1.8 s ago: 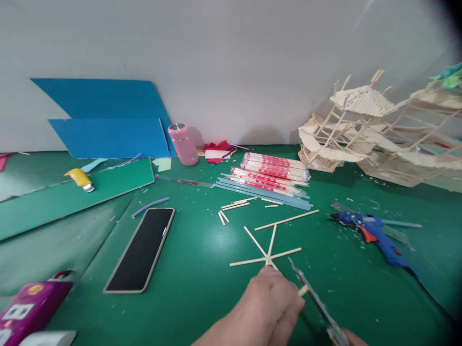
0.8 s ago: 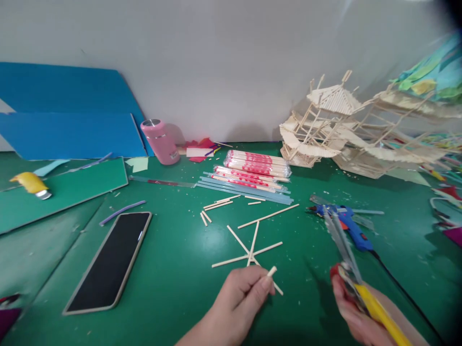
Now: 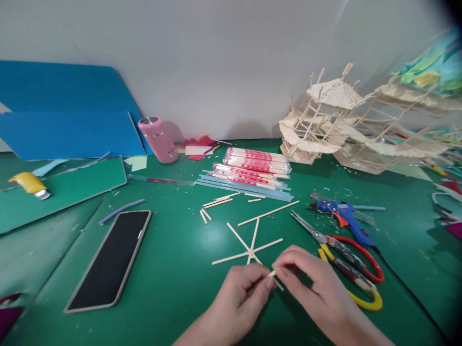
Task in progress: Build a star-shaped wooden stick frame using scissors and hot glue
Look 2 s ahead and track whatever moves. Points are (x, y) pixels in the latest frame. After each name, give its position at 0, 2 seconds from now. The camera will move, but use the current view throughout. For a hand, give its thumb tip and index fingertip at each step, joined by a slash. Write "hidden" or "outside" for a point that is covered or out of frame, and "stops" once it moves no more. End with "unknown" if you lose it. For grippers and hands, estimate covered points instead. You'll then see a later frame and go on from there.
red and yellow scissors: (334, 250) (285, 270)
short wooden stick piece: (272, 274) (243, 237)
left hand: (274, 277)/(276, 300) (244, 241)/(251, 252)
right hand: (277, 272)/(273, 274) (289, 276)/(283, 261)

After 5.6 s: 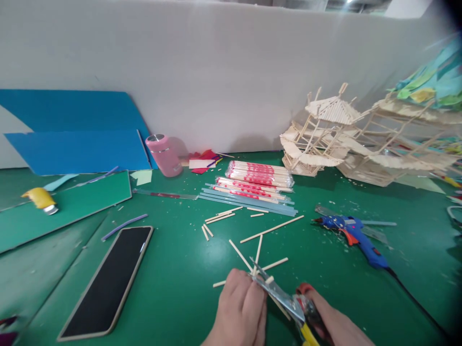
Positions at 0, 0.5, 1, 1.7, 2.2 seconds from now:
red and yellow scissors: hidden (306, 312) (311, 308) (330, 266) (325, 262)
short wooden stick piece: (266, 282) (268, 278) (279, 298) (253, 270) (246, 260)
left hand: (260, 293)/(270, 300) (266, 286)/(273, 305) (270, 298)/(276, 316) (254, 272)/(260, 286) (248, 265)/(251, 269)

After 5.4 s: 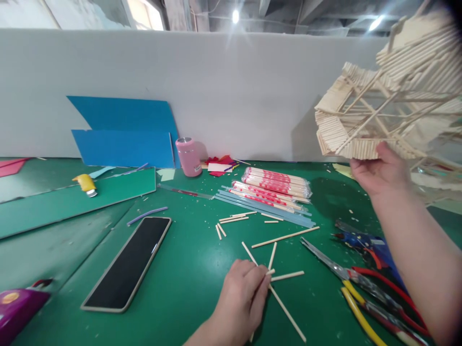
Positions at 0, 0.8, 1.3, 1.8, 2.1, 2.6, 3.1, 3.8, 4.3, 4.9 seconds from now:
short wooden stick piece: (271, 272) (271, 273) (263, 263) (255, 255) (248, 264) (244, 261) stops
tiny wooden stick offcut: (351, 211) (351, 211) hidden hidden hidden hidden (267, 282) stops
left hand: (267, 278)/(272, 287) (268, 279)/(273, 286) (263, 268)/(268, 272) (253, 260)/(255, 266) (246, 265)/(245, 272) (261, 284)/(263, 296) (264, 296)/(264, 306) stops

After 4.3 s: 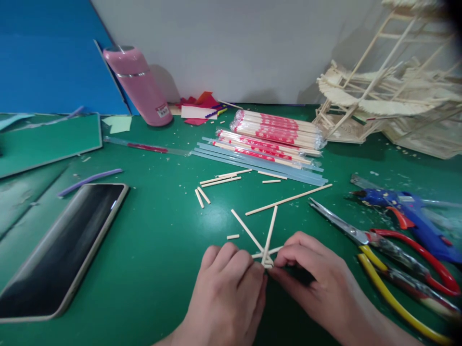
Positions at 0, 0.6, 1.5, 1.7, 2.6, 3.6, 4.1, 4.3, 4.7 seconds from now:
right hand: (277, 268)/(278, 273) (276, 265)/(274, 274) (278, 275)/(272, 280) (277, 275)/(272, 284) (278, 270)/(270, 276) (277, 265)/(276, 270) (279, 265)/(277, 274) stops

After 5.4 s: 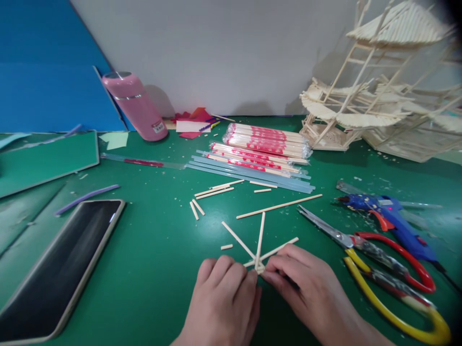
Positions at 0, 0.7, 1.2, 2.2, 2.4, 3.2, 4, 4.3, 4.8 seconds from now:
short wooden stick piece: (227, 247) (227, 247) (227, 247) hidden hidden (226, 247) (232, 264) (232, 264) (233, 260)
tiny wooden stick offcut: (261, 271) (260, 277) hidden hidden hidden (254, 232) stops
left hand: (252, 284)/(259, 286) (254, 285)/(259, 283) (259, 289)/(265, 289) (246, 243)/(248, 251) (254, 232)/(255, 242) (222, 243)/(226, 245) (228, 253)/(231, 254) (231, 263)/(233, 267) (227, 256)/(226, 267)
right hand: (268, 273)/(268, 282) (272, 277)/(266, 281) (282, 272)/(275, 276) (283, 266)/(275, 272) (282, 267)/(275, 274) (279, 268)/(272, 274) stops

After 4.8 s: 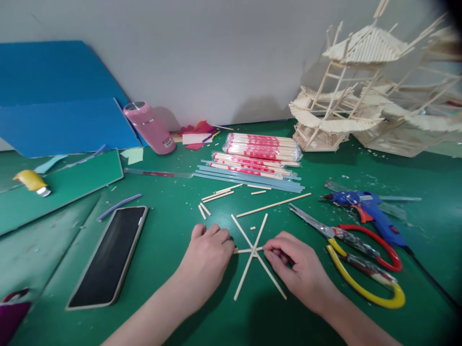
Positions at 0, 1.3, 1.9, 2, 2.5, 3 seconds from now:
short wooden stick piece: (235, 250) (255, 259) (260, 274) (260, 276) (259, 273) (258, 265)
left hand: (230, 247)/(230, 255) (248, 262)/(250, 272) (251, 275)/(257, 281) (251, 275)/(258, 285) (251, 272)/(255, 283) (252, 265)/(256, 275)
right hand: (268, 254)/(263, 257) (267, 268)/(255, 259) (270, 277)/(262, 277) (270, 279)/(262, 280) (267, 276)/(260, 277) (269, 266)/(260, 265)

